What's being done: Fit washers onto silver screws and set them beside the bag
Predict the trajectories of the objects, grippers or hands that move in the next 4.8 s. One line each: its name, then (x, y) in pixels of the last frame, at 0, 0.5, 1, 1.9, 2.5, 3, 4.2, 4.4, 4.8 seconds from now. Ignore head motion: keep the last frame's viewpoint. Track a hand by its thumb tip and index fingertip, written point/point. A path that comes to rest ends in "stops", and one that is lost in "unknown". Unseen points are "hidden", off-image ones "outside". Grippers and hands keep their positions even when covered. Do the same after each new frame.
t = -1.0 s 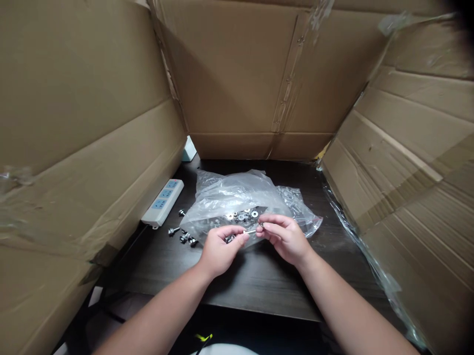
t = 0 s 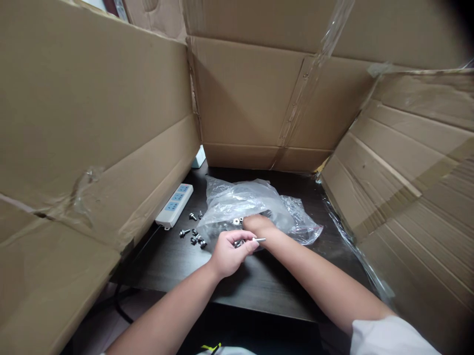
silver screw: (259, 240) (255, 232) (252, 228) (254, 229) (254, 229) (257, 232) stops
handful of silver screws: (238, 244) (235, 239) (237, 237) (234, 234) (234, 235) (236, 236) stops
left hand: (258, 243)/(258, 243) (252, 236)/(252, 235) (252, 233)/(251, 231) (254, 231)/(250, 231) (253, 232)/(250, 231) (256, 234)/(252, 234) stops

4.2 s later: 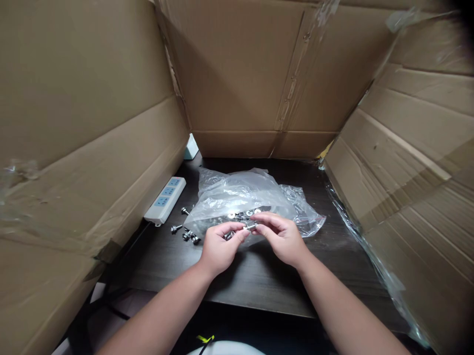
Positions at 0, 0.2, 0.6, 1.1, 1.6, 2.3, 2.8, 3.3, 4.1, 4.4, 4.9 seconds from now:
right hand: (257, 227)/(252, 220) (257, 227)/(255, 217) (256, 227)/(253, 224) (257, 221)/(253, 223) (256, 233)/(251, 227) (257, 234)/(254, 231) (259, 238)/(255, 222) (261, 229)/(255, 225) (259, 234)/(254, 224) (254, 235)/(253, 233) (257, 235)/(253, 221)

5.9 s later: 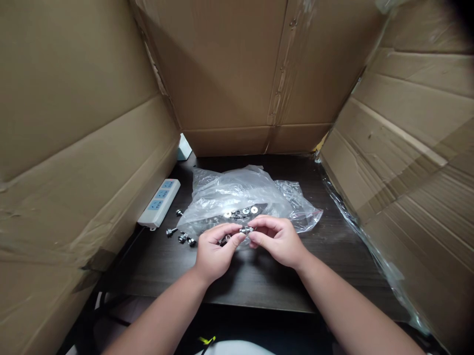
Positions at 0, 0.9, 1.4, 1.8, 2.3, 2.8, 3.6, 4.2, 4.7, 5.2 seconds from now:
right hand: (250, 236)/(248, 230) (249, 236)/(248, 227) (254, 217)/(249, 240) (251, 225)/(251, 242) (254, 220)/(253, 240) (253, 223)/(252, 236) (249, 237)/(249, 236) (250, 241)/(247, 230) (249, 237)/(249, 234) (248, 231)/(252, 244)

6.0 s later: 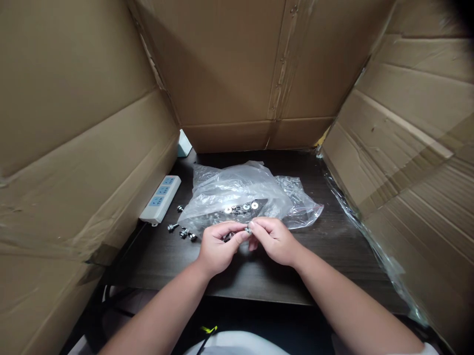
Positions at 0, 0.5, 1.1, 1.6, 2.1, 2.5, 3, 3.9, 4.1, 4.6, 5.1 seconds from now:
silver screw: (248, 230) (247, 229) (247, 227) (248, 236) (168, 215) (174, 218) hidden hidden hidden hidden hidden
handful of silver screws: (227, 237) (226, 236) (222, 235) (235, 246) (226, 252) (217, 258) (206, 265) (241, 223) (242, 222) (248, 224) hidden
silver screw: hidden hidden hidden hidden hidden hidden hidden (248, 226) (248, 226) (260, 221) (258, 216)
left hand: (248, 234)/(248, 229) (246, 233)/(247, 229) (243, 231)/(245, 227) (253, 243)/(259, 237) (169, 216)/(169, 214) (176, 215)/(173, 213) (211, 233)/(218, 246) (238, 205)/(248, 202) (241, 207)/(249, 203) (251, 211)/(255, 207) (259, 217)/(257, 227)
right hand: (250, 225)/(251, 241) (250, 225)/(250, 240) (249, 231)/(246, 227) (246, 224)/(255, 247) (252, 219)/(252, 239) (251, 218)/(252, 238) (253, 230)/(253, 244) (253, 231)/(246, 223) (253, 232)/(247, 228) (263, 224)/(254, 218) (259, 224)/(256, 223)

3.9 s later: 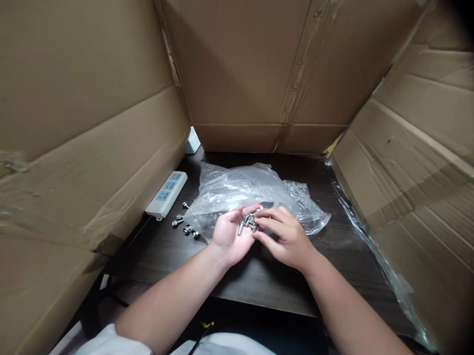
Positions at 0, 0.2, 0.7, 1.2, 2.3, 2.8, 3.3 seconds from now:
handful of silver screws: (247, 224) (248, 223) (254, 226) hidden (228, 229) stops
silver screw: (254, 228) (254, 228) (267, 224) (265, 219) (251, 224) (245, 216) (243, 215)
left hand: (245, 206)/(256, 204) (248, 208)/(257, 205) (258, 213)/(263, 209) (266, 220)/(263, 230) (247, 231)/(247, 225) (244, 221)/(244, 217) (244, 221)/(245, 219)
right hand: (258, 233)/(253, 225) (259, 234)/(253, 230) (270, 228)/(262, 220) (266, 228)/(263, 226) (252, 218)/(252, 214) (249, 207)/(245, 203) (253, 217)/(245, 211)

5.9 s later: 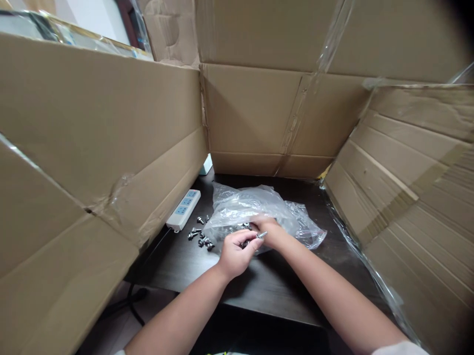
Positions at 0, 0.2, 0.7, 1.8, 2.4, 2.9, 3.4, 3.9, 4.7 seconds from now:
small silver nut: hidden (269, 226) (270, 230) (268, 235) (270, 234) (270, 232) (267, 236) stops
right hand: (250, 222)/(251, 225) (268, 229)/(262, 224) (271, 235)/(268, 230) (270, 239)/(265, 234) (271, 233)/(266, 238) (273, 239)/(264, 231) (275, 227)/(268, 242) (285, 216)/(276, 236) (275, 229)/(267, 233)

